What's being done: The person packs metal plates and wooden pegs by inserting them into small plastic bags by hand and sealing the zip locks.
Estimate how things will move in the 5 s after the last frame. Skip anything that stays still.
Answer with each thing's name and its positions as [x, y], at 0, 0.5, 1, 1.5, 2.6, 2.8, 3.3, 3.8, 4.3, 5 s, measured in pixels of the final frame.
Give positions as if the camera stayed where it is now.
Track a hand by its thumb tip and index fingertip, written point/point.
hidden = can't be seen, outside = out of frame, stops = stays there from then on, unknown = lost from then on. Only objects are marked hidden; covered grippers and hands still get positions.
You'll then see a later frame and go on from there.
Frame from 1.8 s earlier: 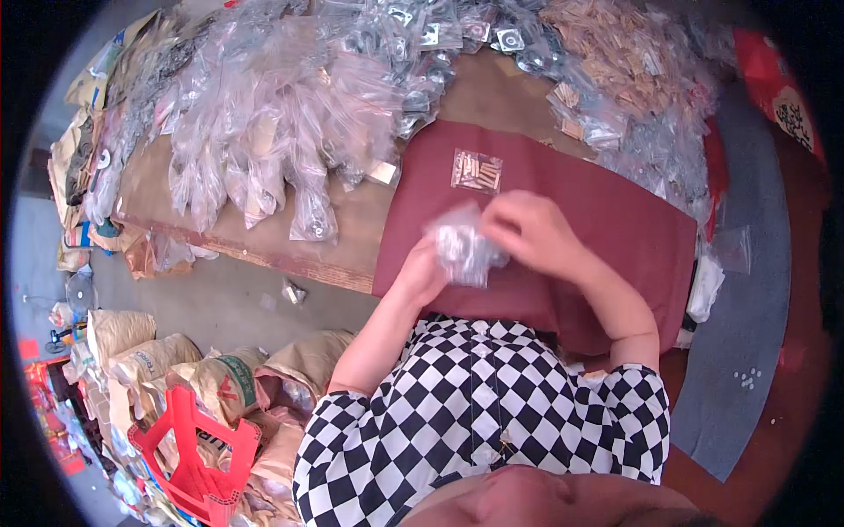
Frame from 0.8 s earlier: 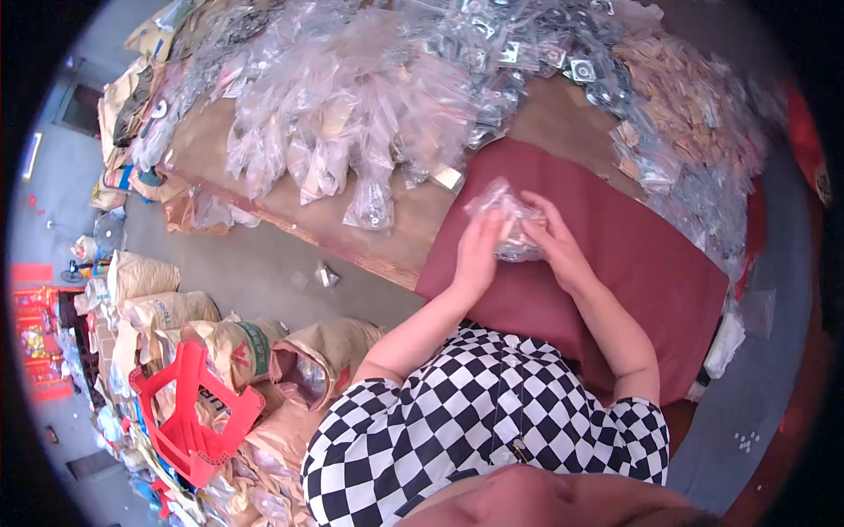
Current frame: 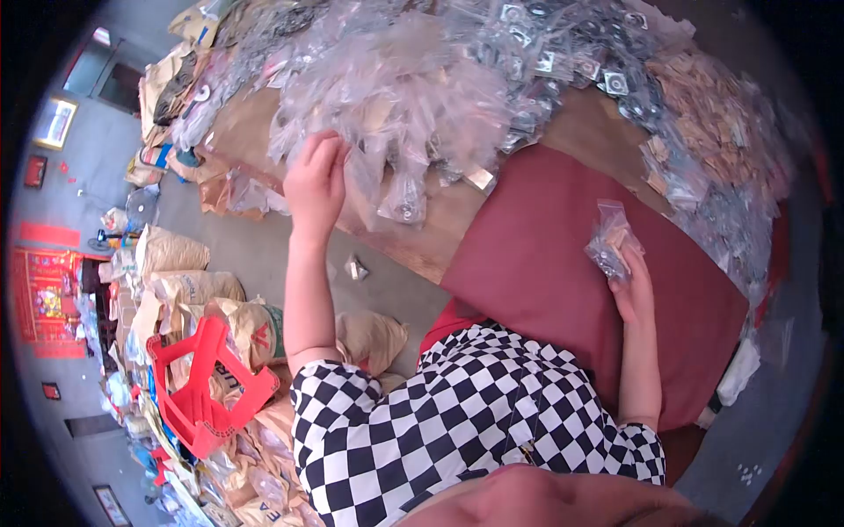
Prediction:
bunch of clear bags of metal plates and screws: [611, 244] [614, 192] hidden hidden hidden hidden hidden hidden hidden hidden
small bag of wooden pegs: [617, 237] [626, 210] hidden hidden hidden hidden hidden hidden hidden hidden
clear zip bag with hardware: [330, 165] [532, 241] [535, 262] [510, 233] [515, 237] [515, 243] [523, 244] [510, 244] [504, 243] [301, 310]
left hand: [345, 148]/[344, 144] [513, 240]/[528, 235] [523, 268]/[534, 262] [510, 262]/[525, 257] [511, 268]/[519, 241] [511, 271]/[515, 253] [528, 252]/[531, 229] [490, 229]/[492, 220] [514, 238]/[512, 226] [282, 317]/[285, 324]
right hand: [628, 247]/[622, 236] [625, 214]/[643, 191] [539, 254]/[534, 239] [534, 254]/[522, 235] [545, 252]/[547, 247] [541, 254]/[538, 252] [547, 247]/[548, 242] [556, 263]/[560, 255] [523, 235]/[525, 232] [602, 225]/[597, 219]

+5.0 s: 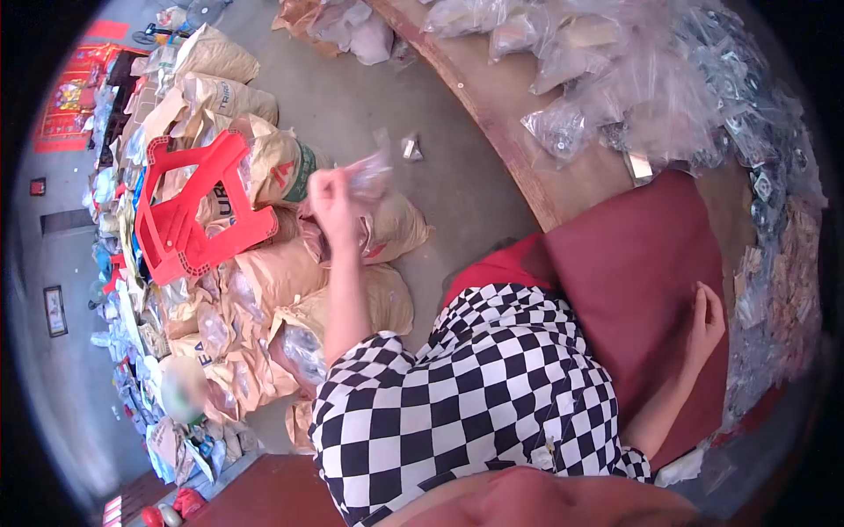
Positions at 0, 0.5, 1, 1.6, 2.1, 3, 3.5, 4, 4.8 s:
bag of square metal plates: hidden hidden [739, 164] [671, 293] [678, 280] [671, 331] [636, 335] [643, 324] [646, 316]
small bag of wooden pegs: hidden hidden hidden hidden [736, 287] [671, 291] [640, 304] [640, 299] [640, 279]
small clear bags of screws and caps: hidden hidden hidden hidden hidden hidden [747, 364] [745, 342] [727, 358]
left hand: [341, 171]/[341, 181] [334, 166]/[321, 159] [654, 249]/[676, 252] [665, 287]/[669, 279] [683, 246]/[684, 237] [667, 299]/[670, 293] [633, 312]/[644, 303] [648, 293]/[649, 291] [634, 291]/[656, 265]
right hand: [703, 293]/[700, 284] [729, 274]/[734, 262] [735, 169]/[736, 169] [743, 297]/[747, 292] [737, 302]/[739, 296] [746, 325]/[750, 321] [753, 356]/[760, 356] [753, 348]/[759, 334] [739, 354]/[747, 344]

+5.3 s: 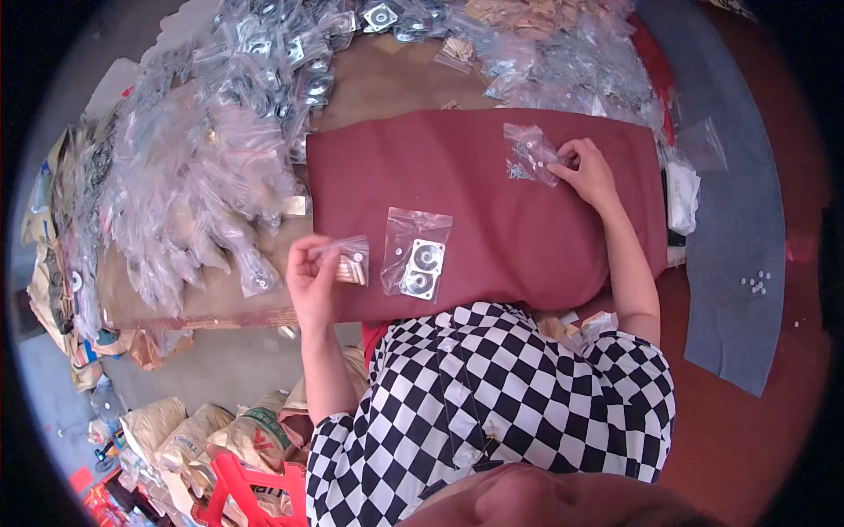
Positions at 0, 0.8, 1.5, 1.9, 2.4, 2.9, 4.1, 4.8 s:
bag of square metal plates: [417, 256] [417, 256] [412, 271] [410, 265] [398, 246] [412, 252] [432, 204] [476, 190]
small bag of wooden pegs: [347, 262] [402, 259] [409, 258] [414, 259] [418, 256] [423, 252] hidden hidden
small clear bags of screws and caps: [531, 154] [517, 164] [411, 237] [408, 235] [419, 207] [416, 200] hidden hidden
left hand: [340, 255]/[330, 239] [404, 253]/[379, 203] [401, 249]/[387, 217] [387, 244]/[387, 217] [341, 239]/[409, 217] [406, 248]/[410, 221] [358, 265]/[344, 226] [154, 135]/[150, 139]
right hand: [557, 164]/[566, 154] [522, 151]/[518, 118] [411, 243]/[400, 219] [416, 236]/[411, 219] [414, 224]/[402, 201] [414, 213]/[393, 173] [448, 213]/[432, 182] [488, 189]/[482, 165]

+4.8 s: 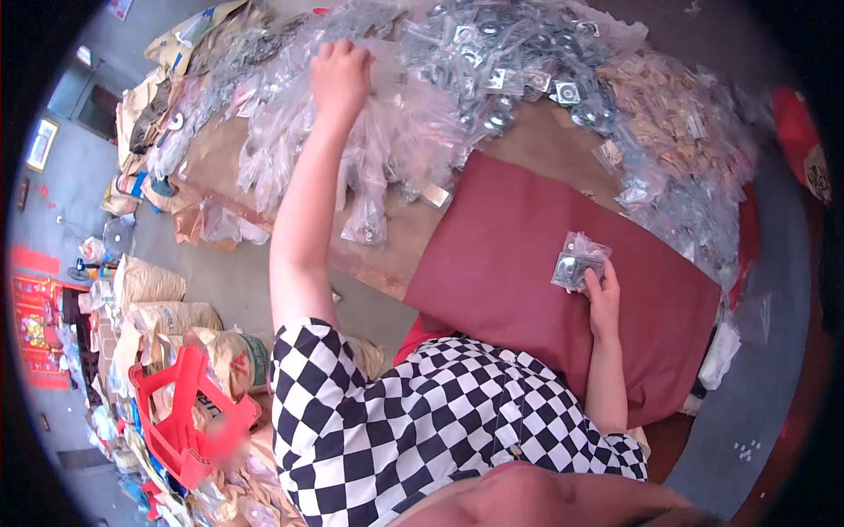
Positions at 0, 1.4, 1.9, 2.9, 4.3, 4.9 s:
bag of square metal plates: [578, 266] [520, 199] [519, 256] hidden hidden hidden
clear zip bag with hardware: [359, 59] [509, 245] [518, 268] [505, 254] [496, 253] [264, 391]
left hand: [371, 61]/[364, 61] [493, 245]/[504, 236] [495, 272]/[512, 266] [486, 276]/[496, 263] [499, 285]/[507, 233] [270, 383]/[260, 388]
right hand: [588, 270]/[591, 251] [532, 216]/[528, 182] [527, 265]/[513, 241] [533, 270]/[539, 263] [534, 258]/[540, 247] [599, 249]/[607, 229]

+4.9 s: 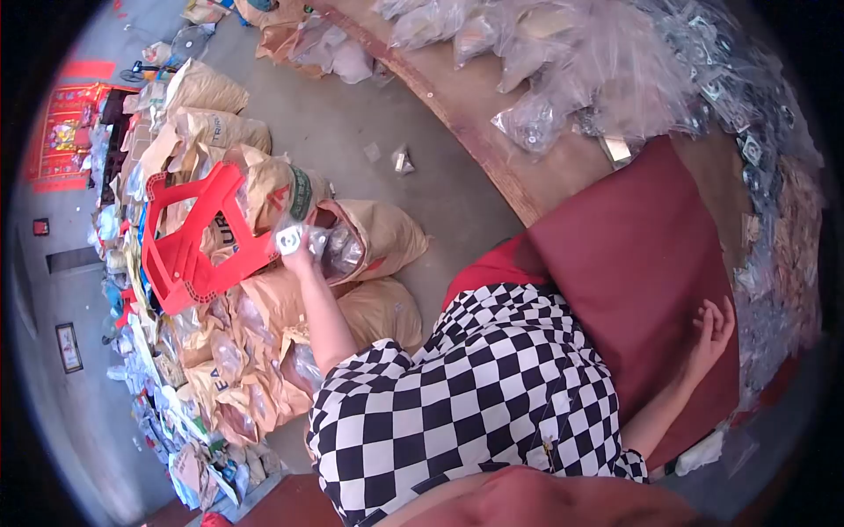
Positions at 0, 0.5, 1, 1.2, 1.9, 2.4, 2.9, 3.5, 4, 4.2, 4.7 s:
small bag of wooden pegs: hidden hidden [760, 234] [714, 223] [682, 224] [682, 311] [661, 280] [651, 267] [664, 264] [659, 249] [661, 259]
bag of square metal plates: hidden hidden [775, 196] [775, 196] [783, 168] [684, 292] [660, 285] [651, 276] [663, 272] [650, 267] [657, 269]
small clear bags of screws and caps: hidden hidden hidden hidden hidden hidden hidden [764, 297] [762, 346] [769, 349] [712, 288]
left hand: [307, 233]/[291, 235] [303, 209]/[306, 208] [589, 189]/[615, 173] [685, 249]/[704, 171] [659, 221]/[668, 217] [671, 289]/[677, 287] [663, 258]/[670, 244] [652, 250]/[654, 245] [661, 241]/[666, 240] [656, 226]/[658, 228] [661, 234]/[663, 237]
right hand: [710, 309]/[723, 296] [708, 311]/[718, 296] [744, 230]/[750, 230] [722, 238]/[724, 233] [794, 180]/[789, 179] [695, 287]/[697, 288] [752, 292]/[750, 285] [754, 310]/[758, 305] [765, 338]/[767, 339] [776, 344]/[776, 346] [716, 295]/[734, 254]

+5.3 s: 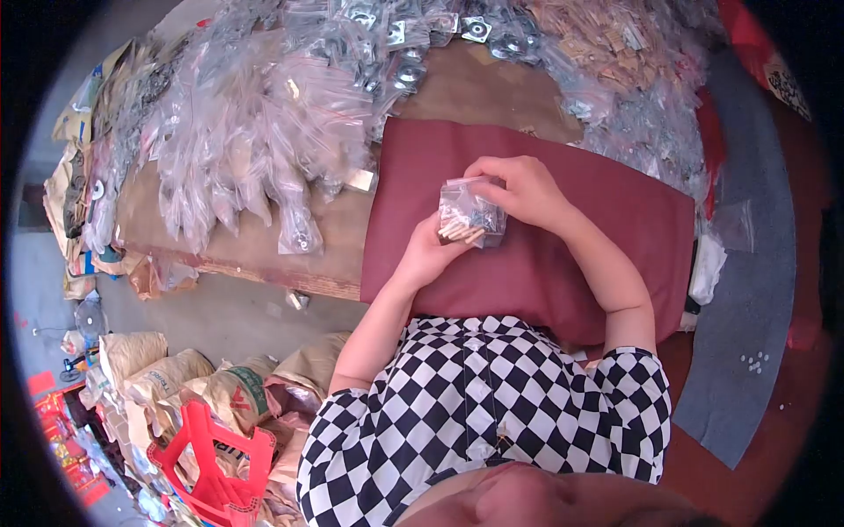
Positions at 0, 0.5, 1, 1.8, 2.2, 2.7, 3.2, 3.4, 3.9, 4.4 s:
small bag of wooden pegs: [460, 225] [487, 236] [520, 212] [544, 194] [542, 190] [459, 225] [467, 220] [454, 217] hidden hidden
bag of square metal plates: [477, 221] [489, 252] [544, 217] [564, 209] [565, 201] [470, 223] [480, 228] [471, 222] hidden hidden
small clear bags of screws and caps: [475, 204] [495, 237] [548, 213] [567, 211] [568, 198] [465, 210] hidden hidden hidden hidden
clear zip bag with hardware: hidden hidden hidden [442, 212] [439, 220] [441, 225] [445, 230] [446, 232] [452, 224] [432, 222]
left hand: [474, 242]/[471, 210] [468, 265]/[461, 247] [293, 145]/[297, 126] [404, 199]/[406, 190] [418, 220]/[425, 211] [445, 243]/[456, 229] [447, 242]/[459, 229] [448, 243]/[460, 232] [446, 241]/[460, 233] [439, 241]/[446, 234]
right hand: [477, 188]/[473, 178] [485, 229]/[455, 247] [545, 212]/[540, 193] [569, 203]/[560, 188] [574, 183]/[565, 168] [470, 211]/[454, 188] [453, 200]/[446, 189] [460, 198]/[439, 176] [476, 215]/[461, 212] [457, 250]/[435, 228]

